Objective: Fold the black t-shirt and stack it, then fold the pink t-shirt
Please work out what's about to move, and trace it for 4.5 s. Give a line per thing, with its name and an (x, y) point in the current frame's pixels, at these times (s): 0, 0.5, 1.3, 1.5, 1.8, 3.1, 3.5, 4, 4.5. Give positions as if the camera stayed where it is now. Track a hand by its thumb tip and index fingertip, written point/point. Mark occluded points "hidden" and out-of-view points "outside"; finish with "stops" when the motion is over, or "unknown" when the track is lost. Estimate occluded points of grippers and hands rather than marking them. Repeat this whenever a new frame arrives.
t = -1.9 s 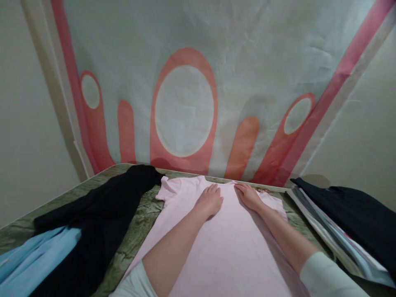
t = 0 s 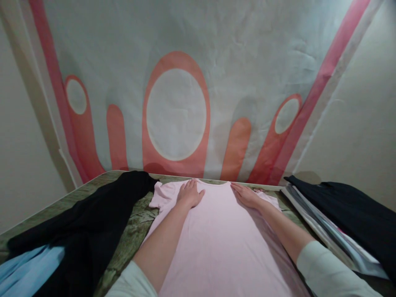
left hand: (204, 190)/(196, 181) (203, 190)/(196, 181) (190, 202)/(189, 190) (194, 205)/(191, 193) (193, 204)/(190, 192) (260, 202)/(254, 194) (259, 202)/(255, 200) (263, 208)/(255, 196) (266, 211)/(255, 196)
right hand: (236, 191)/(230, 185) (232, 201)/(231, 191) (234, 204)/(231, 193) (233, 210)/(230, 198) unknown

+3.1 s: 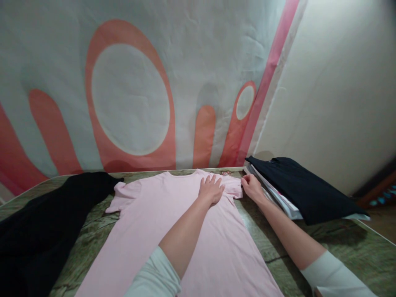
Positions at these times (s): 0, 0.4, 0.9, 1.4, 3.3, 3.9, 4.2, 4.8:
left hand: (225, 185)/(221, 179) (224, 186)/(221, 184) (227, 190)/(222, 181) (229, 192)/(222, 180) (216, 184)/(207, 176) unknown
right hand: (243, 179)/(243, 179) (240, 190)/(242, 197) (241, 195)/(245, 196) (237, 187)/(234, 189) (232, 183)/(229, 184) (224, 185)/(220, 177) (236, 187)/(234, 181) (242, 194)/(235, 189)

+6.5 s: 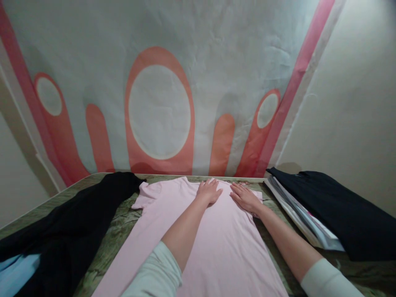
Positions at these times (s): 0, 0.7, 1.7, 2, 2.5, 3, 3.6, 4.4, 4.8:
left hand: (223, 189)/(219, 182) (216, 187)/(218, 183) (227, 190)/(224, 184) (226, 190)/(224, 186) (224, 185)/(224, 185) (226, 182)/(224, 183) (225, 178)/(225, 180) stops
right hand: (231, 194)/(230, 186) (235, 187)/(234, 188) (238, 190)/(234, 188) (238, 190)/(235, 189) (237, 188)/(236, 189) (237, 186)/(234, 188) (239, 183)/(237, 189) (240, 187)/(237, 187) (244, 180)/(242, 184)

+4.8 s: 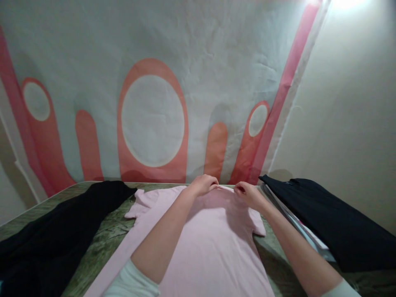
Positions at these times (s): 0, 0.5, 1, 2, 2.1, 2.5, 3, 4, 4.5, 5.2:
pink t-shirt: (191, 238) (193, 240) (191, 245) (191, 254) (192, 253) (189, 246) (188, 245) (189, 239) (190, 240) (193, 241)
left hand: (218, 186)/(218, 187) (217, 193)/(216, 194) (220, 187)/(219, 184) (217, 195)/(216, 197) (217, 195)/(216, 197) (215, 193)/(215, 193) (216, 191)/(214, 192) (212, 188)/(211, 187) (215, 188)/(215, 189) (233, 209)/(231, 198)
right hand: (237, 189)/(236, 193) (215, 229)/(213, 227) (211, 242)/(214, 247) (220, 254)/(219, 259) (218, 256)/(217, 261) (213, 249)/(210, 253) (212, 248)/(208, 252) (250, 199)/(251, 200) (252, 200)/(251, 200) (249, 199)/(244, 197)

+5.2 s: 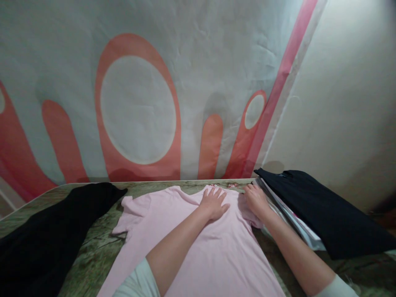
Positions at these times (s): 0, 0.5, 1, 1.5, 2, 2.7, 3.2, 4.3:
pink t-shirt: (190, 238) (192, 246) (192, 246) (192, 246) (192, 246) (192, 246) (192, 246) (191, 250)
left hand: (230, 205)/(227, 194) (230, 206)/(225, 191) (226, 212)/(226, 206) (176, 210)/(177, 196) (174, 208)/(177, 203) (152, 202)/(153, 203) (175, 215)/(179, 210) (161, 227)/(163, 227)
right hand: (245, 194)/(240, 192) (238, 199)/(240, 191) (243, 209)/(240, 199) (244, 210)/(241, 202) (206, 199)/(205, 191) (210, 199)/(209, 189) (211, 198)/(210, 189) (195, 190)/(198, 187)

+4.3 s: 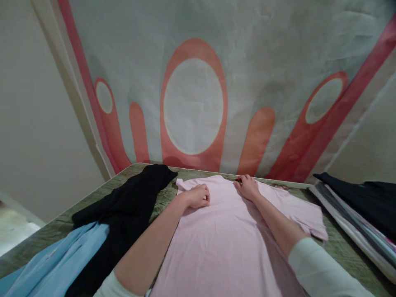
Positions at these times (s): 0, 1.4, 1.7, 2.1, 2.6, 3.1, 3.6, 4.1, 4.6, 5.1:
left hand: (208, 205)/(209, 206) (185, 179)/(183, 179) (182, 174)/(181, 176) (182, 177)/(182, 177) (183, 176)/(182, 181) (178, 178)/(180, 178) (182, 178)/(181, 180) (182, 177)/(179, 173) (218, 201)/(218, 190) (218, 201)/(214, 188)
right hand: (236, 182)/(239, 180) (222, 177)/(225, 179) (223, 175)/(224, 177) (222, 175)/(225, 177) (222, 175)/(222, 178) (222, 176)/(222, 178) (236, 184)/(235, 182) (238, 193)/(243, 180) (243, 190)/(245, 182) (253, 189)/(249, 182)

